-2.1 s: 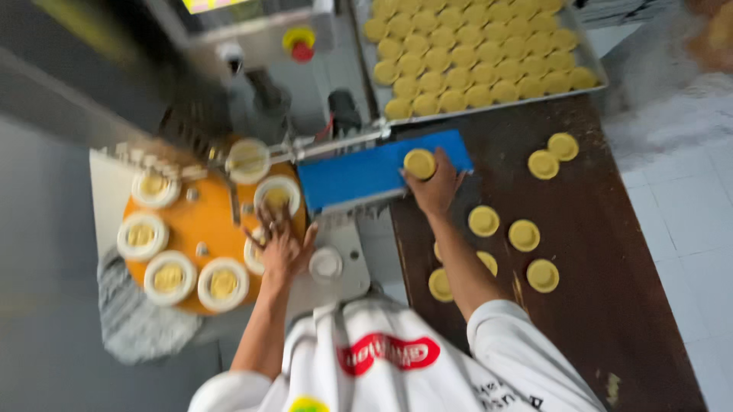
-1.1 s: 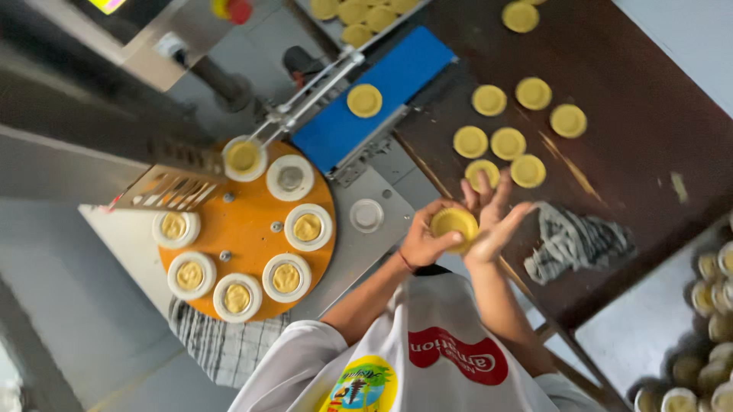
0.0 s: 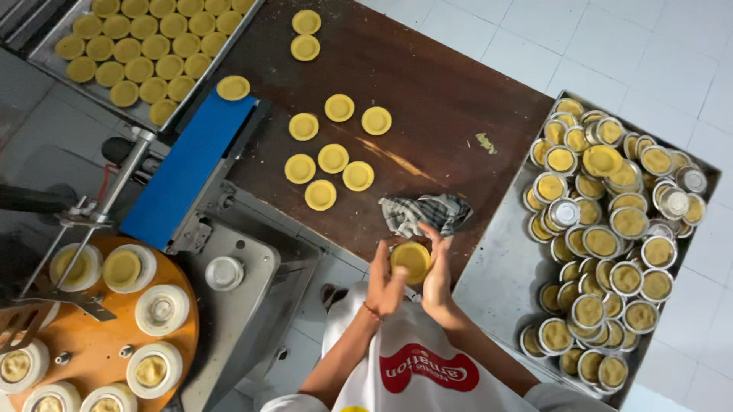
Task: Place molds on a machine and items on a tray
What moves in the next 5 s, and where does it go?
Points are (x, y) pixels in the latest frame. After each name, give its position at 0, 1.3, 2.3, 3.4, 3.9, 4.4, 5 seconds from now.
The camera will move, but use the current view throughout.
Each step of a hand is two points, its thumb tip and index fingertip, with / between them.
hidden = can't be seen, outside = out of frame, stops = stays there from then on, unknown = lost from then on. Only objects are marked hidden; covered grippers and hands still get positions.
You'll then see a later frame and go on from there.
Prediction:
yellow tart shell: (410, 262) (394, 162) stops
small stack of metal molds: hidden hidden hidden (585, 268) (513, 242) (371, 316) outside
stack of metal molds: hidden hidden hidden (534, 330) (589, 278) (607, 254) (308, 350)
left hand: (407, 265)/(403, 238) (576, 331)/(612, 311) (476, 306)/(503, 287) (568, 287)/(597, 268) (531, 253)/(528, 224) (351, 310)/(359, 299) (73, 409)/outside
right hand: (448, 240)/(422, 221) (527, 315)/(566, 328) (482, 323)/(517, 305) (519, 346)/(538, 315) (592, 301)/(595, 270) (610, 226)/(593, 237) (320, 347)/(297, 326)

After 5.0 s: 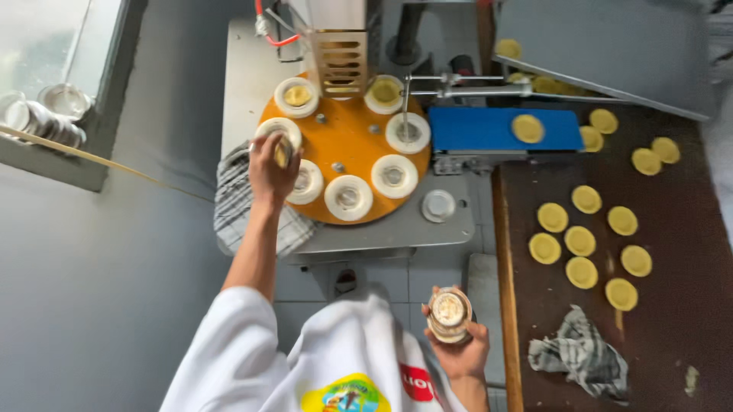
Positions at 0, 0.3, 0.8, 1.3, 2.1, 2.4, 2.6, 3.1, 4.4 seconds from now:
small stack of metal molds: (281, 151) (295, 163) (302, 180) (295, 180) hidden hidden hidden hidden hidden
stack of metal molds: (449, 315) (423, 284) (400, 254) (369, 196) (415, 241) (435, 250) (436, 246) (434, 153) hidden
left hand: (301, 155)/(284, 138) (312, 169)/(302, 139) (323, 191)/(316, 169) (328, 197)/(321, 169) (412, 254)/(409, 223) (395, 207)/(400, 179) (419, 219)/(395, 187) (414, 219)/(391, 193) (481, 195)/(483, 190)
right hand: (469, 326)/(456, 292) (435, 285)/(427, 259) (401, 253)/(397, 231) (352, 208)/(360, 177) (437, 222)/(411, 226) (448, 233)/(425, 229) (451, 232)/(433, 230) (417, 161)/(437, 136) (470, 153)/(501, 126)

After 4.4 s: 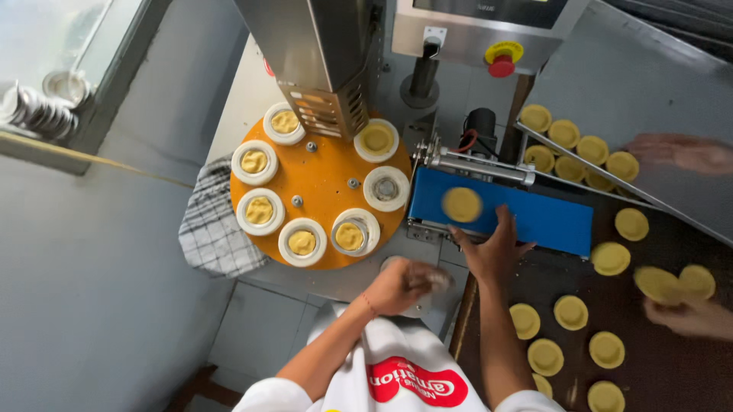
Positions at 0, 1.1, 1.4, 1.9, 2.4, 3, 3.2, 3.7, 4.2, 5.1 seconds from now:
yellow tart shell: (462, 205) (397, 274) (367, 288) (339, 324) (404, 405) outside outside outside outside outside
left hand: (440, 286)/(446, 280) (314, 248)/(292, 224) (311, 250)/(294, 224) (340, 318)/(359, 302) (391, 358)/(418, 352) outside outside outside outside outside
right hand: (456, 227)/(501, 206) (382, 292)/(417, 251) (354, 306)/(389, 261) (333, 336)/(401, 300) outside/(451, 384) outside outside outside outside outside

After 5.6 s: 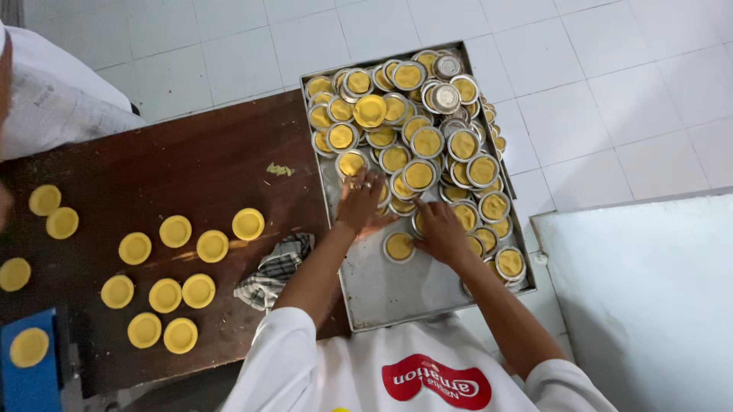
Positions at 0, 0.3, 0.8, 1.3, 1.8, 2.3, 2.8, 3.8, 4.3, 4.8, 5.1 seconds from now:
small stack of metal molds: (369, 190) (370, 222) (386, 233) (359, 263) outside outside outside outside outside hidden hidden
stack of metal molds: (424, 222) (425, 242) (424, 244) (429, 238) (268, 390) outside outside outside outside outside outside
left hand: (396, 217)/(383, 176) (387, 237)/(384, 211) (397, 255)/(396, 222) (376, 268)/(369, 247) outside outside outside outside outside outside outside
right hand: (416, 248)/(416, 202) (422, 266)/(411, 224) (427, 264)/(419, 228) (454, 236)/(420, 217) (275, 391)/(245, 378) outside outside outside outside outside outside

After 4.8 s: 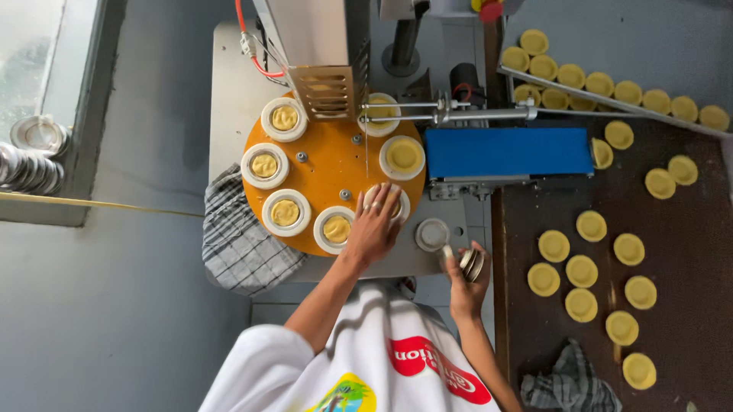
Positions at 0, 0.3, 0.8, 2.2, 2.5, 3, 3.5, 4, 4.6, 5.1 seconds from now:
stack of metal molds: (467, 263) (425, 250) (405, 243) (481, 271) (460, 263) (456, 254) (477, 251) (475, 223) hidden hidden
left hand: (397, 220)/(397, 187) (313, 221)/(290, 203) (388, 258)/(386, 242) (439, 184)/(416, 161) (469, 266)/(461, 244) (441, 262)/(437, 255) (428, 190)/(422, 164) (487, 220)/(482, 214) (510, 245)/(515, 241) (427, 172)/(418, 148)
right hand: (449, 255)/(472, 243) (414, 251)/(431, 228) (423, 225)/(401, 224) (502, 261)/(475, 245) (469, 245)/(453, 244) (470, 232)/(442, 234) (492, 241)/(473, 229) (494, 200)/(467, 195) (475, 191)/(504, 163) (477, 168)/(518, 150)

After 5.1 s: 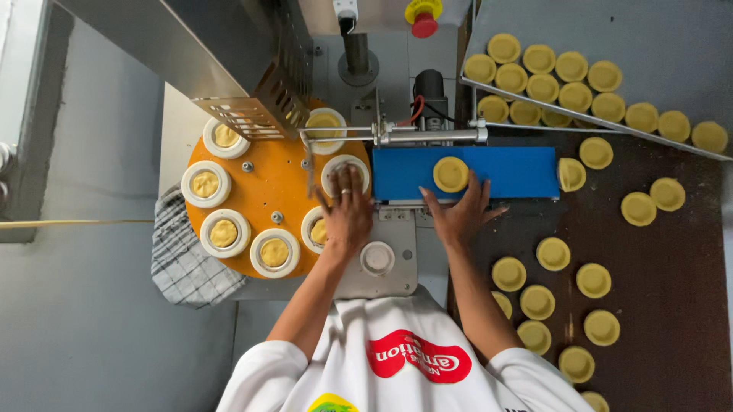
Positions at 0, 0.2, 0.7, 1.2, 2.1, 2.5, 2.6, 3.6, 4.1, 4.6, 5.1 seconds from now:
yellow tart shell: (450, 174) (455, 177) (394, 248) (372, 321) outside outside (463, 376) hidden hidden hidden hidden
yellow tart shell: hidden hidden hidden hidden hidden hidden hidden (252, 221) (252, 221) (362, 247) outside
left hand: (370, 193)/(360, 168) (383, 201)/(355, 175) (386, 237)/(396, 210) (343, 303)/(354, 263) outside (437, 358)/(446, 343) (420, 358)/(427, 348) (355, 276)/(353, 271) (359, 261)/(355, 257) (364, 261)/(358, 256) (304, 268)/(320, 242)
right hand: (426, 190)/(471, 171) (431, 183)/(473, 170) (386, 276)/(420, 206) (434, 299)/(399, 264) outside/(450, 404) outside/(451, 390) (494, 376)/(466, 360) (442, 213)/(474, 196) (394, 208)/(430, 171) (415, 185)/(461, 169) (324, 298)/(351, 228)

